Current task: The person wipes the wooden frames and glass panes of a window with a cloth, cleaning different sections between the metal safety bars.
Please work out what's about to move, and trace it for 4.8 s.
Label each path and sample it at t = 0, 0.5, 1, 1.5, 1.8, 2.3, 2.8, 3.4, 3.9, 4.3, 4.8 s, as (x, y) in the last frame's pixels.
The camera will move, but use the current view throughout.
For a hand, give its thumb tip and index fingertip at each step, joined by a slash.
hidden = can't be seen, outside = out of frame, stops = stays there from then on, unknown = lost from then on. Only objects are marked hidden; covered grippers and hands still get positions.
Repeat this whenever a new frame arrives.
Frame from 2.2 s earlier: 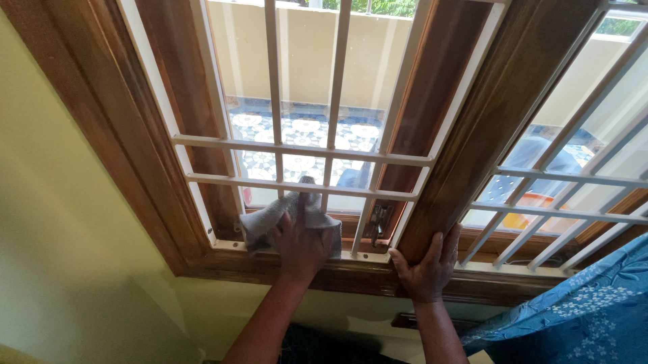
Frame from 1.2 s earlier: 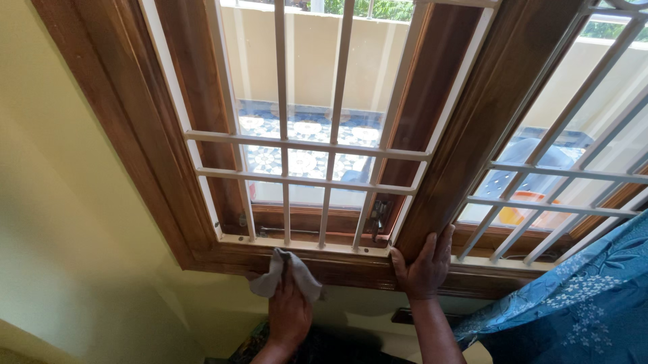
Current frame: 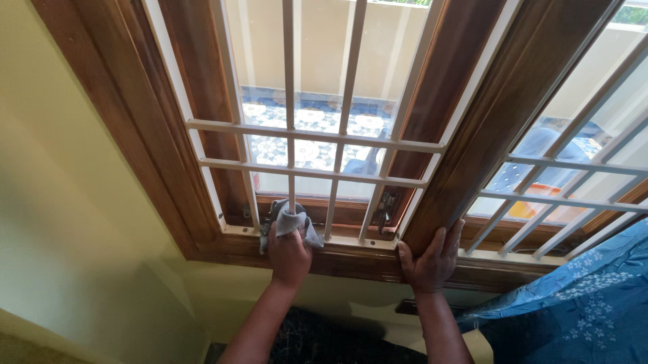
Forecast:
gray cleaning cloth: (290, 222) (271, 257) (246, 191) (256, 208) (255, 226) (280, 269) (336, 203) (325, 235) (327, 252) (373, 199) (366, 221)
left hand: (301, 229)/(295, 218) (287, 264)/(277, 248) (258, 174)/(249, 160) (262, 201)/(259, 194) (263, 225)/(257, 212) (303, 274)/(297, 253) (342, 188)/(344, 188) (333, 237)/(328, 222) (358, 283)/(356, 254) (384, 196)/(389, 187) (376, 215)/(378, 210)

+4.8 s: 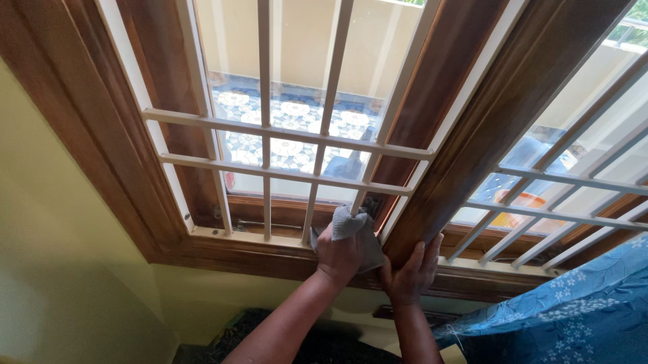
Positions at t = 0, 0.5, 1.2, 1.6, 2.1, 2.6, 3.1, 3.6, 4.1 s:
gray cleaning cloth: (349, 229) (336, 249) (291, 261) (292, 240) (283, 253) (256, 238) (252, 251) (218, 234) (257, 255)
left hand: (360, 223)/(362, 217) (348, 258)/(347, 244) (313, 284)/(301, 262) (327, 262)/(298, 234) (303, 277)/(293, 255) (281, 259)/(260, 240) (280, 263)/(255, 242) (244, 244)/(213, 226) (281, 268)/(263, 247)

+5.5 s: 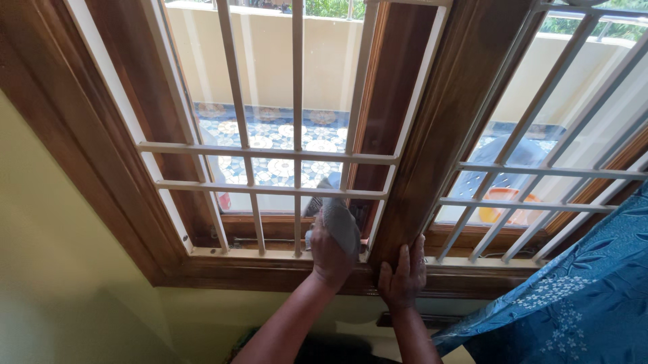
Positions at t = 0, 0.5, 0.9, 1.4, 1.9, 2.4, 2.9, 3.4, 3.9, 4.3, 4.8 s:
gray cleaning cloth: (334, 217) (279, 241) (282, 152) (303, 84) (337, 71) (373, 103) (341, 160) (237, 77) (196, 86) (178, 86) (185, 150)
left hand: (352, 224)/(340, 208) (312, 249)/(304, 243) (341, 158)/(296, 126) (362, 88)/(327, 59) (413, 75)/(376, 24) (410, 132)/(407, 103) (376, 187)/(384, 156) (308, 93)/(282, 42) (263, 89)/(215, 46) (227, 102)/(166, 60) (224, 168)/(197, 139)

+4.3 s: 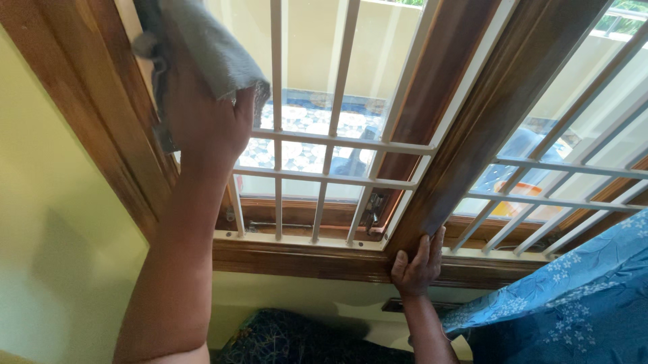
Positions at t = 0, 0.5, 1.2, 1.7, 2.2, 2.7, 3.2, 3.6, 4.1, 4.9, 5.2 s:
gray cleaning cloth: (202, 61) (207, 131) (344, 147) (358, 195) (263, 174) (219, 168) (326, 189) (381, 227) (344, 263) (354, 186) (349, 204)
left hand: (252, 80)/(192, 31) (247, 151)/(220, 119) (388, 173)/(391, 148) (386, 227)/(393, 195) (300, 190)/(273, 162) (262, 178)/(235, 153) (362, 201)/(339, 170) (408, 243)/(408, 212) (362, 294)/(372, 267) (262, 210)/(238, 194) (251, 203)/(237, 195)
right hand: (404, 253)/(427, 235) (403, 252)/(425, 237) (403, 252)/(424, 238) (401, 252)/(424, 237) (403, 253)/(423, 237) (400, 251)/(422, 235) (401, 253)/(424, 237) (397, 273)/(416, 252) (367, 271)/(379, 254) (355, 190)/(361, 177) (361, 194)/(358, 187)

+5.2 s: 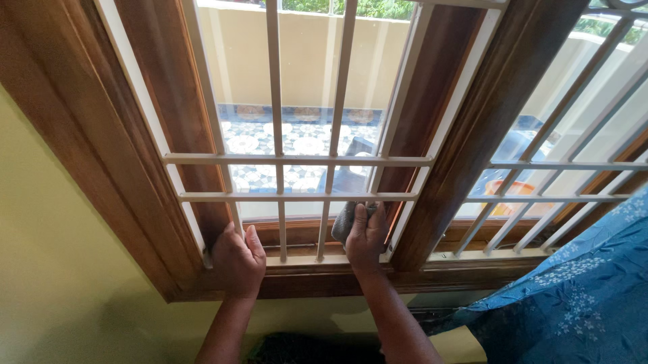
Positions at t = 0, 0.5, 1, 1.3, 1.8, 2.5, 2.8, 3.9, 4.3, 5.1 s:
gray cleaning cloth: (350, 218) (346, 239) (371, 252) (328, 248) (318, 215) (310, 228) (305, 241) (276, 203) (267, 225) (268, 246)
left hand: (252, 226)/(237, 219) (248, 228)/(236, 222) (247, 229)/(237, 224) (246, 228)/(235, 222) (247, 227)/(236, 223) (245, 227)/(234, 222) (245, 227)/(236, 223) (242, 238)/(238, 229) (241, 238)/(237, 229) (249, 236)/(236, 229)
right hand: (362, 207)/(358, 201) (350, 231)/(352, 228) (363, 275)/(366, 253) (326, 268)/(338, 243) (325, 199)/(320, 190) (316, 216)/(313, 208) (311, 234)/(316, 220) (273, 195)/(273, 192) (273, 202)/(271, 194) (275, 248)/(276, 231)

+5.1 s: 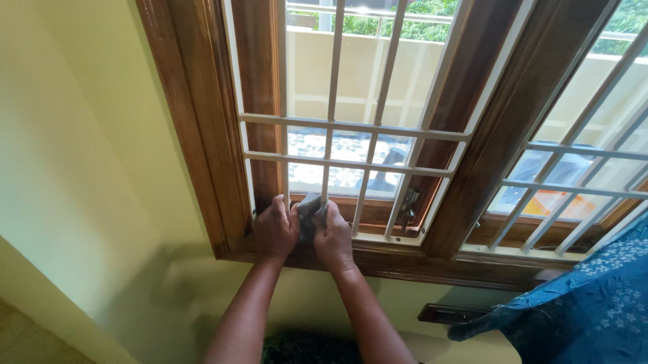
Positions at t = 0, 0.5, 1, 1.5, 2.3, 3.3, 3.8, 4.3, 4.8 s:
gray cleaning cloth: (311, 213) (318, 219) (317, 231) (315, 228) (422, 259) (284, 227) (305, 229) (290, 229) (283, 230)
left hand: (295, 204)/(284, 197) (292, 202)/(285, 198) (279, 204)/(283, 196) (279, 206)/(282, 194) (288, 202)/(285, 202) (267, 275)/(263, 259) (307, 248)/(294, 236) (305, 230)/(282, 216) (298, 235)/(276, 222)
right hand: (317, 215)/(318, 201) (337, 245)/(327, 225) (310, 258)/(305, 232) (310, 245)/(298, 226) (400, 281)/(410, 251) (268, 267)/(252, 241) (289, 271)/(279, 248) (393, 251)/(402, 220) (400, 248)/(405, 222)

